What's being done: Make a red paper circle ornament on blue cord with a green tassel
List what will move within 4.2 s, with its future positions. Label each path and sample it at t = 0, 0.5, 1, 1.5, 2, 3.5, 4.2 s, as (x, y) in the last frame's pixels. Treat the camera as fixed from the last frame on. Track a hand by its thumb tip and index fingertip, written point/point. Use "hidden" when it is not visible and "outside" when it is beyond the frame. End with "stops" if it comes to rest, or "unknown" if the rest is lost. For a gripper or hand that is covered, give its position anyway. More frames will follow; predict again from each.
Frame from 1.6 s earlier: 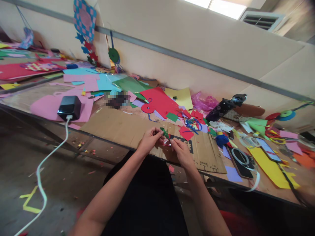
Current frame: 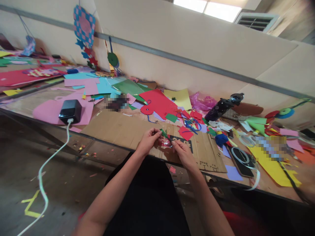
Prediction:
pink thread snips: (171, 142) (170, 142) (169, 142) (172, 144) (199, 139) (222, 146) (222, 146)
left hand: (164, 131)/(160, 134) (165, 133)/(161, 135) (165, 132)/(160, 135) (163, 132)/(160, 134) (164, 134)/(160, 135) (167, 130)/(166, 131) (165, 134)/(163, 132)
right hand: (172, 141)/(171, 149) (170, 141)/(169, 149) (169, 141)/(167, 146) (173, 143)/(169, 147) (192, 137)/(189, 132) (174, 134)/(173, 136) (175, 133)/(173, 133)

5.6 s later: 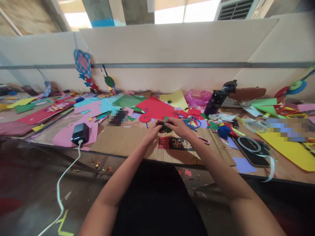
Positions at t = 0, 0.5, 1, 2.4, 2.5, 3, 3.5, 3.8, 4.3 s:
green fringed paper piece: (165, 126) (169, 124) (171, 124) (172, 127) (171, 126) (171, 123) (172, 125) stops
left hand: (164, 125)/(164, 124) (163, 119)/(165, 120) (170, 119)/(171, 123) (173, 125)/(171, 126) (172, 124)/(171, 125) (168, 122)/(167, 122) (169, 124)/(168, 125) stops
right hand: (165, 124)/(166, 127) (172, 124)/(172, 125) (173, 125)/(173, 124) (172, 125)/(171, 124) (171, 125)/(170, 123) (169, 126)/(170, 125) (168, 130)/(170, 128) (171, 120)/(170, 127) (169, 129)/(170, 128)

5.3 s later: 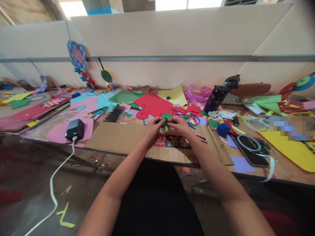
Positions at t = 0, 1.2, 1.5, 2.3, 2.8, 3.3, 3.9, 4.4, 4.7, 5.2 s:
left hand: (166, 120)/(164, 123) (167, 121)/(165, 121) (165, 119)/(164, 121) (164, 118)/(163, 120) (168, 123)/(167, 123) (168, 124)/(166, 122) (165, 120)/(163, 119) (165, 121)/(164, 122) (164, 119)/(163, 119) (166, 121)/(166, 115)
right hand: (166, 124)/(168, 124) (167, 120)/(167, 118) (165, 125)/(167, 127) (164, 129)/(166, 130) (167, 122)/(167, 121) (172, 115)/(175, 117) (170, 118)/(173, 118) (167, 122)/(168, 120) (166, 123)/(166, 122) (167, 122)/(167, 118)

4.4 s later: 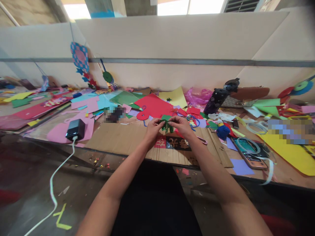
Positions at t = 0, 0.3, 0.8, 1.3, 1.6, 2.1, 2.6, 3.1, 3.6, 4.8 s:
left hand: (166, 122)/(164, 123) (164, 120)/(163, 120) (167, 122)/(167, 116) (168, 123)/(164, 118) (168, 123)/(165, 123) (168, 123)/(167, 121) (167, 122)/(165, 122) (167, 123)/(165, 123) (168, 125)/(167, 125) (172, 128)/(172, 127)
right hand: (167, 123)/(169, 122) (167, 124)/(167, 123) (167, 124)/(168, 119) (166, 125)/(167, 122) (167, 124)/(169, 122) (168, 123)/(169, 122) (167, 123)/(169, 120) (168, 121)/(170, 122) (173, 117)/(173, 119) (167, 122)/(168, 124)

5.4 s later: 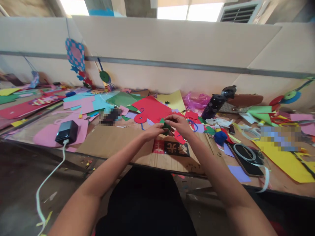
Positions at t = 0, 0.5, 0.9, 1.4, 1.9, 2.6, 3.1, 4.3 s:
green fringed paper piece: (167, 128) (161, 120) (161, 117) (157, 118) (157, 115) (160, 116) (157, 119) (157, 119)
left hand: (172, 131)/(172, 133) (165, 122)/(167, 125) (157, 126)/(160, 127) (161, 123)/(163, 125) (160, 118)/(162, 125) (158, 120)/(160, 121) (156, 115)/(156, 117) (157, 113)/(154, 116)
right hand: (165, 122)/(166, 122) (159, 113)/(161, 115) (159, 110)/(162, 113) (155, 113)/(156, 116) (156, 113)/(157, 113) (160, 110)/(162, 113) (156, 115)/(158, 117) unknown

